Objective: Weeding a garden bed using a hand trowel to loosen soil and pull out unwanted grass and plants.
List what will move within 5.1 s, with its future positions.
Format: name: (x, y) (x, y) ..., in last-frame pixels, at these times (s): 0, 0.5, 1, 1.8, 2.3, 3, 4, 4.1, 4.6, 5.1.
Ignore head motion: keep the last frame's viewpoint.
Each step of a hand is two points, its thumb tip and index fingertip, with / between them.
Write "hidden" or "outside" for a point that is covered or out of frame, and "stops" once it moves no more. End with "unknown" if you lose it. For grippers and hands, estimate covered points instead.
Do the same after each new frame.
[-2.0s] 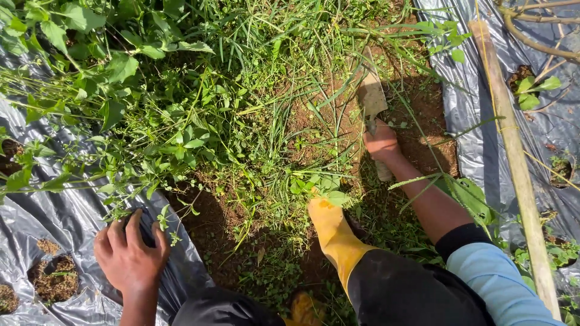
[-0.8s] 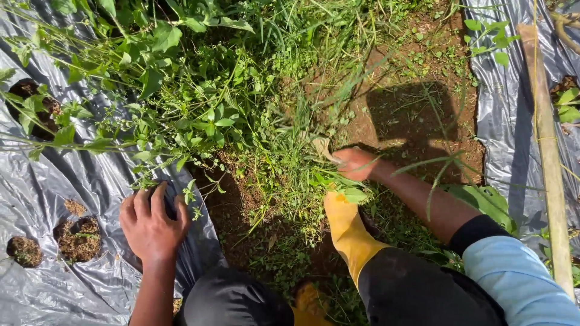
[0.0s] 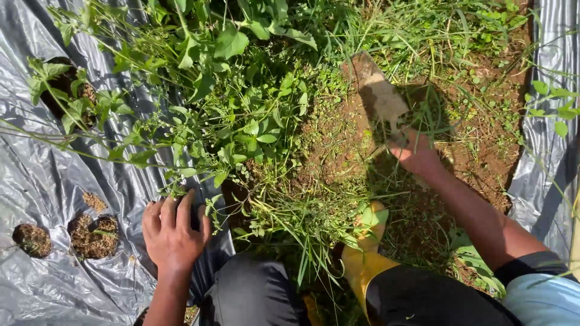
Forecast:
flat-bladed hand trowel: (390, 109) (345, 121) (357, 112) (354, 115) (352, 112) (345, 110) (334, 167) (339, 164) (340, 151) (362, 228)
bunch of loose grass and weeds: (304, 222) (304, 222) (304, 222) (304, 222) (304, 222) (304, 222) (303, 218) (308, 217) (314, 222) (331, 259)
left hand: (203, 207)/(189, 191) (202, 207)/(193, 195) (200, 203)/(194, 197) (192, 202)/(187, 201) (193, 204)/(187, 202) (200, 212)/(192, 202) (194, 213)/(179, 198) (194, 212)/(178, 197) (191, 214)/(179, 196) (178, 240)/(167, 227)
right hand: (401, 159)/(402, 130) (358, 145)/(358, 137) (364, 132)/(369, 126) (365, 140)/(367, 142) (362, 138)/(363, 140) (358, 139)/(360, 134) (355, 186)/(351, 172) (360, 181)/(356, 166) (360, 175)/(356, 164) (365, 211)/(357, 207)

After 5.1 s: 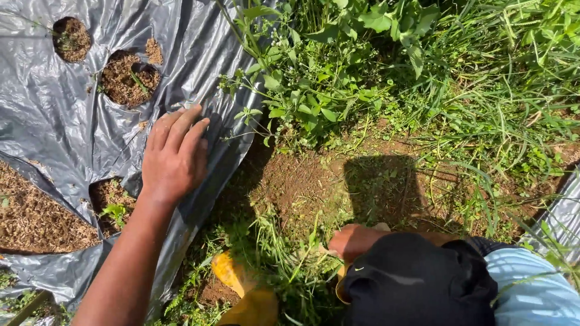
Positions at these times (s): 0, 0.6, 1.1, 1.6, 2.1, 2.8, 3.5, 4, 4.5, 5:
flat-bladed hand trowel: (326, 251) (325, 214) (312, 220) (339, 167) (345, 145) (329, 160) (320, 182) (352, 157) (357, 155) (332, 172)
left hand: (204, 138)/(207, 119) (244, 134)/(220, 91) (237, 132)/(223, 92) (231, 131)/(223, 96) (226, 131)/(220, 99) (223, 131)/(219, 102) (222, 130)/(220, 101) (222, 130)/(219, 102) (225, 129)/(220, 101) (227, 127)/(220, 98)
right hand: (339, 239)/(333, 231) (350, 233)/(350, 225) (345, 223)/(353, 217) (353, 184)/(357, 187) (357, 162)/(357, 167) (339, 181)/(344, 182) (337, 195)/(345, 193) (367, 174)/(371, 179) (371, 169)/(376, 176) (350, 200)/(356, 194)

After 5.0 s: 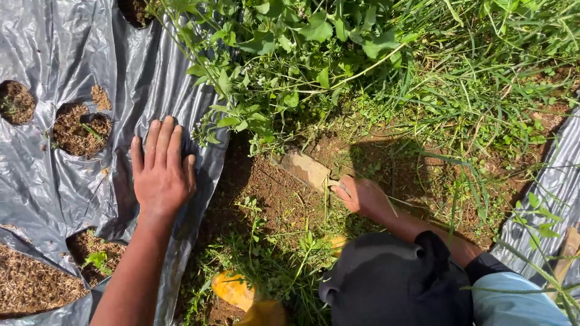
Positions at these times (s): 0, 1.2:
flat-bladed hand trowel: (317, 177) (329, 187)
right hand: (340, 201)/(346, 194) (341, 223)/(343, 208)

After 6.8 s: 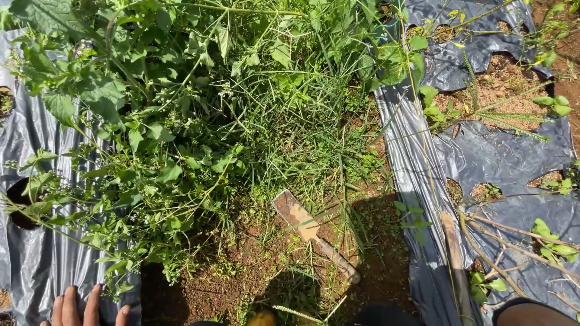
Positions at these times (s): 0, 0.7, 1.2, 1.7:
left hand: (125, 307)/(96, 287) (119, 300)/(91, 287) (185, 242)/(177, 230) (268, 183)/(267, 165)

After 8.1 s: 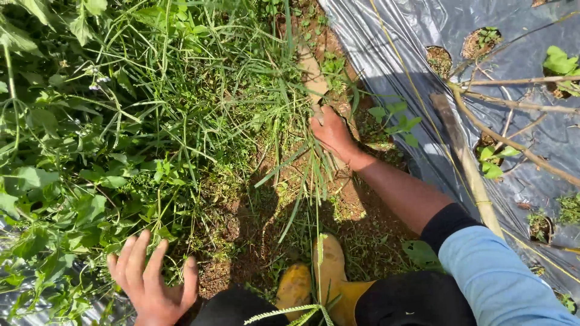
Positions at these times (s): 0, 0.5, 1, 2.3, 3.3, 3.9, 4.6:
flat-bladed hand trowel: (315, 86) (322, 76) (291, 108) (320, 126) (353, 101) (329, 120) (344, 123)
tall grass tuft with seed heads: (295, 122) (295, 122) (280, 113) (276, 146) (278, 148) (277, 159) (281, 159)
left hand: (190, 258)/(164, 244) (304, 164)/(300, 124) (322, 172)/(335, 146) (238, 147)/(230, 155) (240, 154)/(229, 156) (249, 164)/(236, 168) (247, 158)/(238, 172)
right hand: (312, 120)/(315, 120) (312, 113)/(315, 114) (309, 124)/(310, 125) (320, 159)/(325, 150) (342, 134)/(339, 134) (322, 152)/(325, 151) (336, 153)/(336, 151)

